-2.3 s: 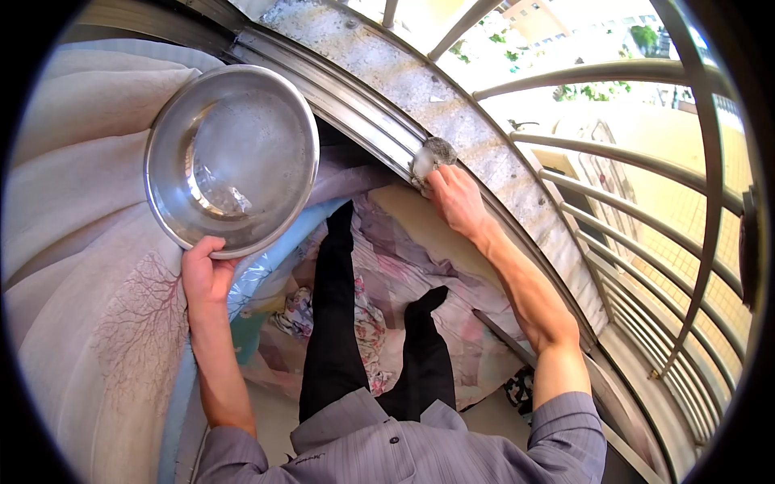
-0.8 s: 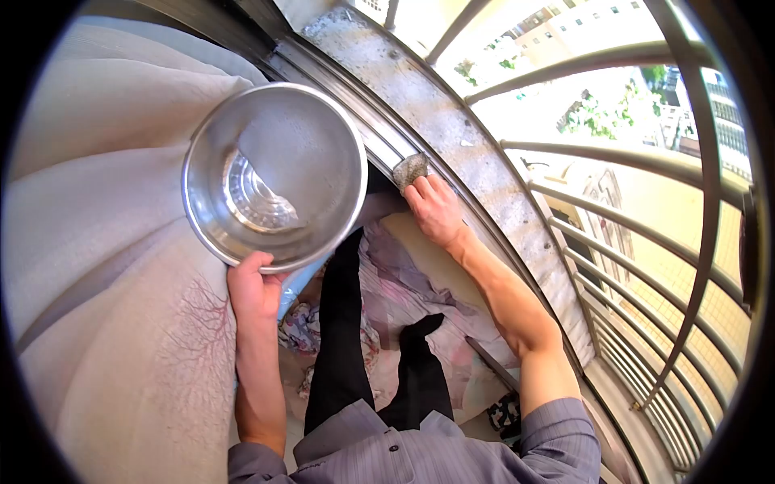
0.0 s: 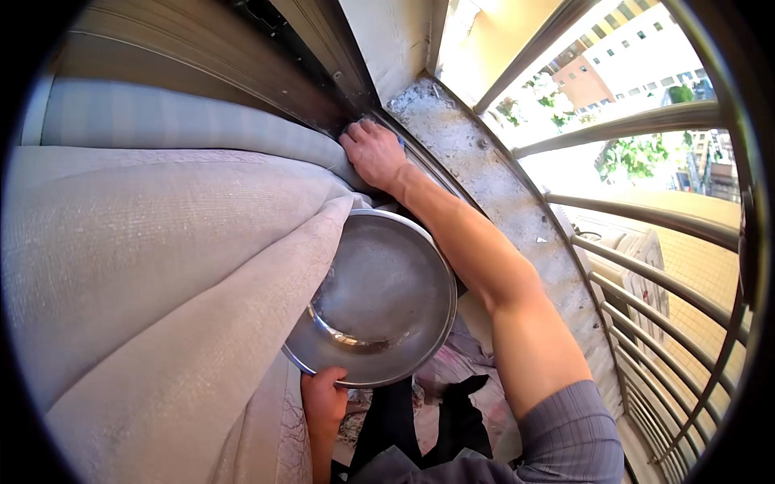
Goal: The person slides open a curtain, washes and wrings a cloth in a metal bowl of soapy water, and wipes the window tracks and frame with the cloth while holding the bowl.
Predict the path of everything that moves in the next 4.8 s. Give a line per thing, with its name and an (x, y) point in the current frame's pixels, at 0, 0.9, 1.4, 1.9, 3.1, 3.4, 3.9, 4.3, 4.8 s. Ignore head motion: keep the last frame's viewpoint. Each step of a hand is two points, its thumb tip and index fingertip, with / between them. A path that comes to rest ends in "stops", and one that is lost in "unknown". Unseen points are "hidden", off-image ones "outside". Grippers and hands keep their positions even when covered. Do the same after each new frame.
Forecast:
stainless steel bowl: (367, 299) (361, 283) (417, 301) (529, 361) (567, 396) (552, 413) (544, 406) (548, 398) (575, 410)
small gray cleaning cloth: (366, 131) (426, 194) (553, 355) (584, 403) (606, 416) (611, 396) (609, 353) (607, 357) (609, 397)
left hand: (339, 371)/(327, 345) (339, 358)/(333, 329) (393, 380)/(385, 347) (488, 425)/(484, 397) (536, 444)/(539, 420) (523, 458)/(529, 436) (512, 456)/(517, 431) (512, 447)/(518, 424) (549, 451)/(557, 431)
right hand: (350, 151)/(348, 143) (422, 220)/(420, 212) (544, 377)/(545, 373) (575, 416)/(577, 413) (604, 423)/(607, 420) (610, 393)/(611, 390) (602, 362)/(604, 355) (599, 362)/(598, 358) (611, 400)/(611, 397)

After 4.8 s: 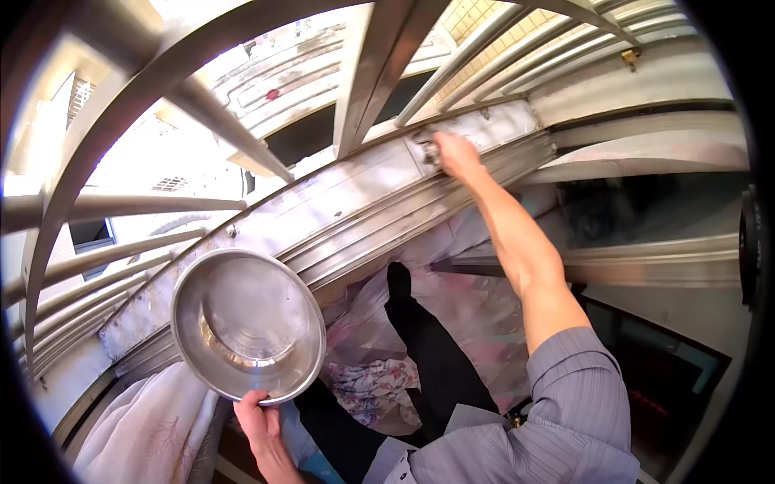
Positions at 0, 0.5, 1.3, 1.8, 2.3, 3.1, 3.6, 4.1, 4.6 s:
stainless steel bowl: (248, 327) (326, 281) (357, 282) (300, 310) (254, 335) (172, 348) (163, 361) (157, 365) (157, 376)
small gray cleaning cloth: (432, 150) (463, 124) (506, 115) (439, 136) (289, 200) (185, 263) (190, 267) (215, 267) (181, 276)
left hand: (262, 391)/(249, 367) (327, 352)/(313, 326) (353, 349)/(341, 324) (294, 377)/(282, 349) (257, 398)/(244, 373) (188, 399)/(182, 382) (182, 406)/(177, 390) (178, 407)/(173, 393) (177, 417)/(174, 404)
right hand: (438, 147)/(438, 144) (452, 129)/(455, 126) (507, 120)/(507, 110) (451, 140)/(445, 128) (291, 209)/(287, 197) (192, 282)/(188, 275) (194, 269)/(193, 262) (221, 267)/(216, 262) (185, 270)/(185, 267)

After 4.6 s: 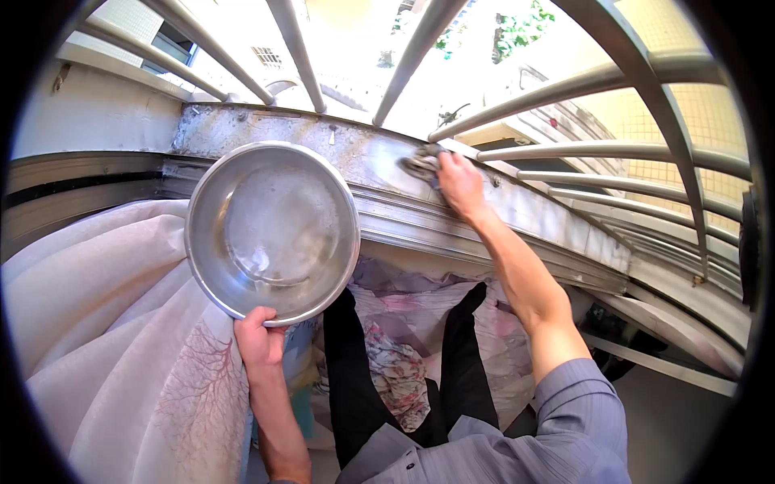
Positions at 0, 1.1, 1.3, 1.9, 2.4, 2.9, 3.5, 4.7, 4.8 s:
stainless steel bowl: (272, 234) (254, 245) (250, 244) (247, 245) (252, 257) (257, 257) (262, 255) stops
small gray cleaning cloth: (425, 165) (317, 152) (236, 111) (248, 139) (180, 137) (179, 114) (181, 134) (198, 137) (218, 142)
left hand: (269, 311)/(264, 287) (246, 318)/(238, 291) (243, 316)/(234, 288) (237, 318)/(230, 292) (244, 333)/(238, 315) (240, 337)/(241, 328) (244, 337)/(239, 314) (246, 327)/(239, 306) (247, 327)/(240, 305)
right hand: (443, 167)/(444, 164) (328, 169)/(320, 166) (244, 115)/(239, 112) (254, 154)/(254, 157) (194, 148)/(187, 150) (192, 122)/(189, 118) (194, 147)/(189, 149) (207, 145)/(202, 147) (227, 145)/(228, 149)

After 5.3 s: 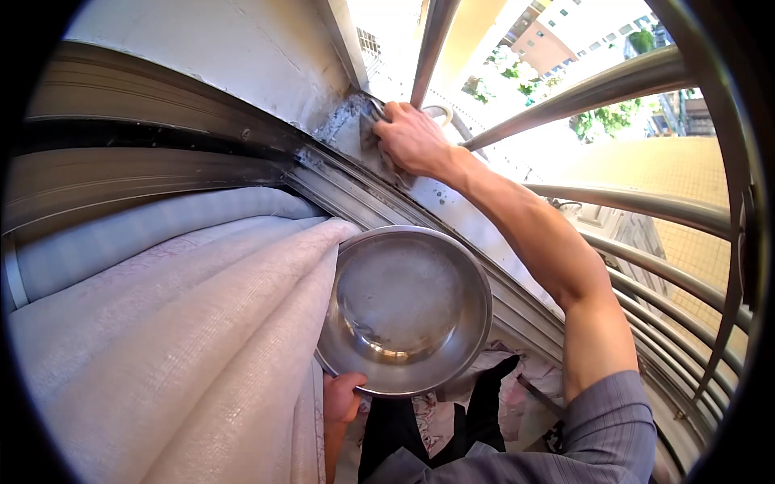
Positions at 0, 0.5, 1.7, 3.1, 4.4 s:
small gray cleaning cloth: (380, 131) (397, 135) (413, 136) (488, 194) (498, 235)
left hand: (361, 379)/(359, 362) (363, 374)/(356, 345) (367, 376)/(359, 341) (369, 376)/(360, 339) (386, 382)/(378, 346)
right hand: (382, 138)/(387, 132) (410, 164)/(412, 154) (421, 168)/(414, 141) (492, 221)/(495, 203) (492, 243)/(483, 238)

